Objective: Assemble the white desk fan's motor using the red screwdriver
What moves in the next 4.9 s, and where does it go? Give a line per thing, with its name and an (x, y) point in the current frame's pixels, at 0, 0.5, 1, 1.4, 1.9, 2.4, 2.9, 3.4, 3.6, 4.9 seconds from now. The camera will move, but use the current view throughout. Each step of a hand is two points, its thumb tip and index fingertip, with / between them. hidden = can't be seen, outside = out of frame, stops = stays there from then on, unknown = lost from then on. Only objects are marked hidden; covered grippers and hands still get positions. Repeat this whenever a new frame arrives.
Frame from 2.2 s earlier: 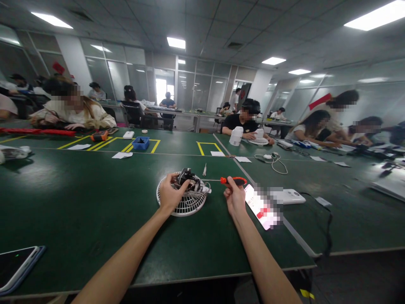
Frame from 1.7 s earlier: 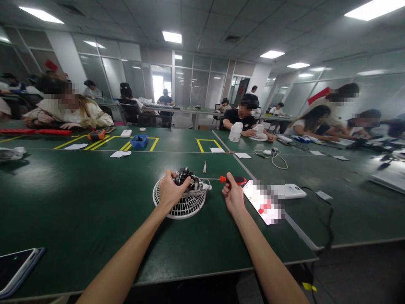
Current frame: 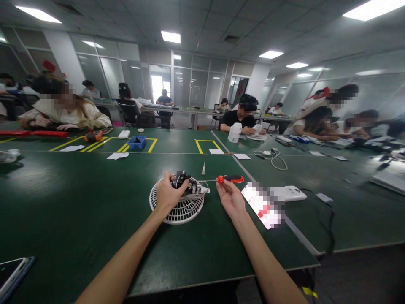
left hand: (185, 180)/(173, 182) (185, 180)/(173, 183) (186, 180)/(174, 182) (185, 180)/(174, 183) (185, 180)/(174, 182) (186, 180)/(174, 182) (186, 180)/(174, 182) (190, 182)/(176, 170) (191, 182)/(177, 166) (189, 182)/(180, 171)
right hand: (222, 179)/(226, 178) (221, 179)/(226, 179) (220, 179)/(225, 180) (221, 180)/(228, 177) (221, 180)/(226, 179) (224, 176)/(227, 181) (229, 174)/(229, 179) (228, 177)/(231, 179) (231, 174)/(231, 179) (226, 175)/(228, 180)

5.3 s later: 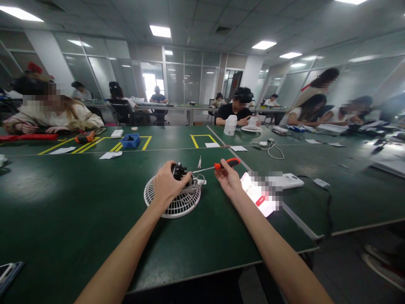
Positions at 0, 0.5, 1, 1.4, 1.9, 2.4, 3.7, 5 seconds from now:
right hand: (219, 160)/(224, 164) (216, 168)/(220, 171) (218, 166)/(222, 170) (218, 170)/(224, 167) (218, 166)/(223, 168) (218, 166)/(223, 168) (226, 169)/(226, 170) (223, 168)/(228, 169)

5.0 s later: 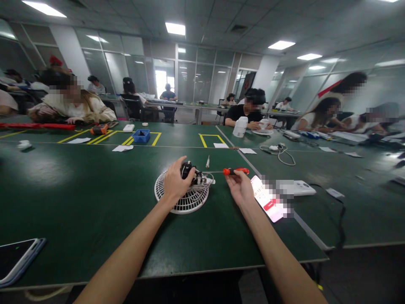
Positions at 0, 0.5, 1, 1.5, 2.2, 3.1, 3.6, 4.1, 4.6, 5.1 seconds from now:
red and black screwdriver: (227, 171) (229, 172) (227, 173) (228, 173) (228, 174) (227, 176) (228, 176) (226, 175) (227, 176) (227, 187)
right hand: (233, 170)/(238, 171) (232, 168)/(236, 170) (234, 167)/(236, 171) (234, 172)/(240, 169) (233, 173)/(240, 170) (232, 174)/(238, 173) (234, 165)/(235, 174) (231, 172)/(236, 174) (232, 171)/(237, 174) (224, 178)/(228, 175)

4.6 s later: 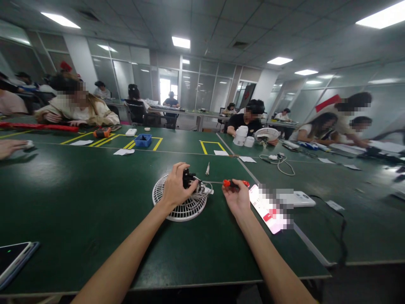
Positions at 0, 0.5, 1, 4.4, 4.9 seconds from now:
red and black screwdriver: (227, 183) (226, 194) stops
right hand: (231, 179)/(236, 182) (223, 185)/(228, 183) (218, 188)/(220, 180) (214, 189)/(212, 186) (214, 189)/(212, 186)

